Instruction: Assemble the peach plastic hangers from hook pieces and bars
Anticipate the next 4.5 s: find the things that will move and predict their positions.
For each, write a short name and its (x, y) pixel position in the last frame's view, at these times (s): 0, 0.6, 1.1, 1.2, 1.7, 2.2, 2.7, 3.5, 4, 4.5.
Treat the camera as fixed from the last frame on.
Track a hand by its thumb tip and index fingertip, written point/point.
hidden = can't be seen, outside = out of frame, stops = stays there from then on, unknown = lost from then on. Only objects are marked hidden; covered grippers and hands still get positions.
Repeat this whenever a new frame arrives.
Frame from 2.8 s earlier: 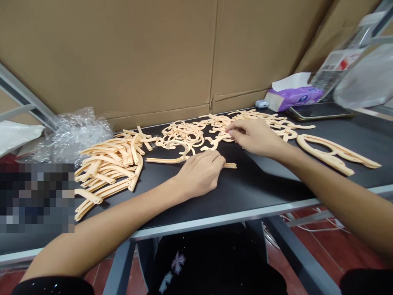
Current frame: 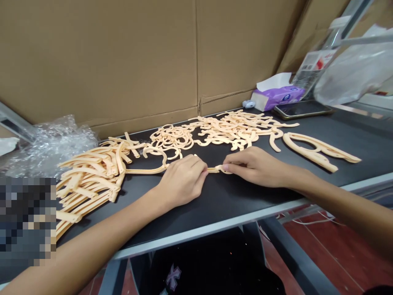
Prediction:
peach curved hanger end piece: (226, 170) (225, 169) (223, 170) (223, 170) (224, 171) (232, 167) (243, 163) stops
peach curved hanger end piece: hidden hidden hidden hidden hidden hidden hidden (237, 142) (205, 128) (164, 169)
right hand: (223, 167)/(233, 175) (222, 168)/(232, 176) (225, 168)/(234, 174) (225, 169)/(233, 174) (224, 168)/(232, 174) (228, 168)/(233, 171) (240, 140)/(244, 153) (232, 142)/(232, 146) (203, 124)/(210, 123) (161, 153)/(169, 154)

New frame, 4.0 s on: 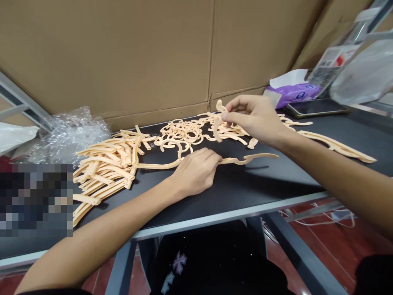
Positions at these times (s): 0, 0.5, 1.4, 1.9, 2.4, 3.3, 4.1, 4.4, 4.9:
peach hanger body with hook: (178, 161) (173, 165) (192, 114) (193, 144) (198, 136) (210, 120) stops
peach curved hanger end piece: (255, 157) (255, 157) hidden hidden hidden (250, 145) stops
peach curved hanger end piece: (218, 121) (179, 158) (208, 91) (189, 112) (181, 108) (166, 140) (161, 133) stops
left hand: (217, 163)/(219, 164) (215, 165)/(219, 166) (218, 160)/(219, 157) (192, 126)/(190, 124) (181, 123)/(178, 120) (178, 134)/(173, 128) (163, 137)/(162, 137) (170, 138)/(164, 136) (173, 137)/(163, 139)
right hand: (217, 117)/(223, 116) (177, 143)/(184, 144) (199, 95)/(209, 101) (186, 117)/(192, 122) (195, 115)/(198, 110) (206, 101)/(217, 96) stops

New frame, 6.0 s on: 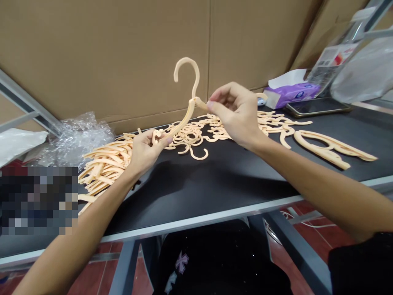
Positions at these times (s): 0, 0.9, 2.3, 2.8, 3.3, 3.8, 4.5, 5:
peach hanger body with hook: (193, 102) (219, 120) (214, 129) stops
peach curved hanger end piece: (261, 97) (273, 120) (270, 109) (264, 110) (261, 109) (260, 109) (260, 108) (257, 110)
peach curved hanger end piece: (157, 136) (174, 149) (177, 158) (178, 162) stops
left hand: (175, 138)/(165, 145) (188, 152)/(169, 158) (180, 157)/(178, 161) (179, 161)/(179, 165) (179, 162)/(180, 165) stops
right hand: (204, 104)/(209, 104) (189, 138)/(189, 145) (189, 148)/(191, 153) (189, 150)/(190, 155) (189, 152)/(191, 157) stops

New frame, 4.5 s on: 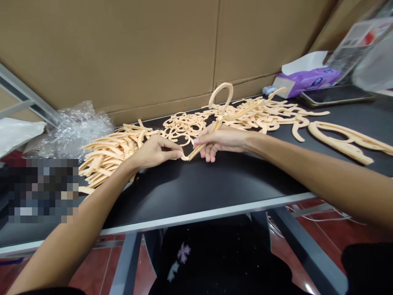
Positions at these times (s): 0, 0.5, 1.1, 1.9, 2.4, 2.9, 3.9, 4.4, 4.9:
peach hanger body with hook: (220, 120) (219, 122) (220, 121) (220, 122) (220, 117) (225, 112) (194, 81) (203, 96) (200, 98)
peach curved hanger end piece: (275, 93) (272, 95) (269, 94) (280, 95) (293, 95) (289, 105) (251, 78) (261, 82) (262, 71)
peach curved hanger end piece: (183, 157) (182, 156) (182, 156) (182, 155) (182, 154) (182, 150) (156, 129) (159, 135) (158, 134)
left hand: (183, 156)/(184, 156) (184, 156)/(183, 158) (184, 157)/(183, 158) (180, 154)/(182, 157) (181, 154)/(181, 160) (180, 149)/(181, 154) (166, 127)/(166, 133) (171, 132)/(168, 139) (169, 132)/(167, 139)
right hand: (192, 144)/(195, 150) (191, 146)/(195, 150) (191, 146)/(194, 150) (191, 145)/(195, 149) (192, 143)/(195, 148) (194, 134)/(195, 140) (200, 103)/(200, 111) (232, 83)/(228, 90) (227, 90)/(232, 94)

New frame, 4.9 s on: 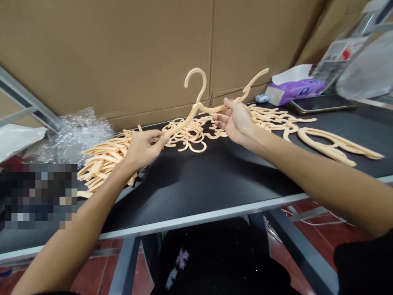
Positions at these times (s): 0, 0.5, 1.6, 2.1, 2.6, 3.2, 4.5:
peach hanger body with hook: (197, 107) (191, 101) (205, 88) (195, 100) (190, 105) (216, 82) (115, 117)
peach curved hanger end piece: (252, 84) (229, 76) (233, 100) (225, 103) (220, 107) (242, 91) (82, 101)
peach curved hanger end piece: (157, 139) (154, 138) (145, 122) (171, 110) (169, 117) (153, 124) (195, 145)
left hand: (168, 137)/(166, 144) (165, 135)/(165, 141) (159, 133)/(158, 131) (168, 139)/(165, 125) (169, 134)/(165, 129) (135, 109)/(134, 115) (167, 121)/(159, 127)
right hand: (222, 99)/(227, 103) (227, 92)/(224, 100) (233, 88)/(233, 96) (225, 95)/(228, 100) (219, 99)/(223, 104) (244, 85)/(246, 87) (180, 136)/(183, 151)

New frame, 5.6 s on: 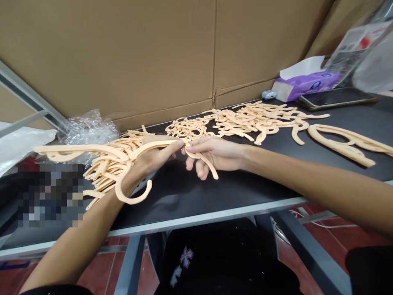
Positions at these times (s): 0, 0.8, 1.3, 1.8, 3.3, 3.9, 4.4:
peach hanger body with hook: (130, 159) (124, 133) (125, 118) (132, 118) (130, 106) (105, 112) (123, 119)
peach curved hanger end piece: (61, 156) (147, 168) (89, 133) (100, 140) (103, 85) (95, 100) (88, 112)
peach curved hanger end piece: (203, 159) (203, 164) (204, 152) (207, 147) (203, 146) (202, 159) (200, 160)
left hand: (182, 141)/(177, 155) (183, 143)/(176, 155) (126, 98)/(150, 111) (151, 130)/(137, 118) (120, 92)/(155, 116) (187, 139)/(185, 152) (187, 146)/(178, 153)
right hand: (186, 152)/(183, 155) (184, 155)/(195, 163) (187, 144)/(194, 150) (192, 138)/(198, 142) (189, 140)/(201, 149) (183, 152)/(195, 160) (182, 152)/(196, 162)

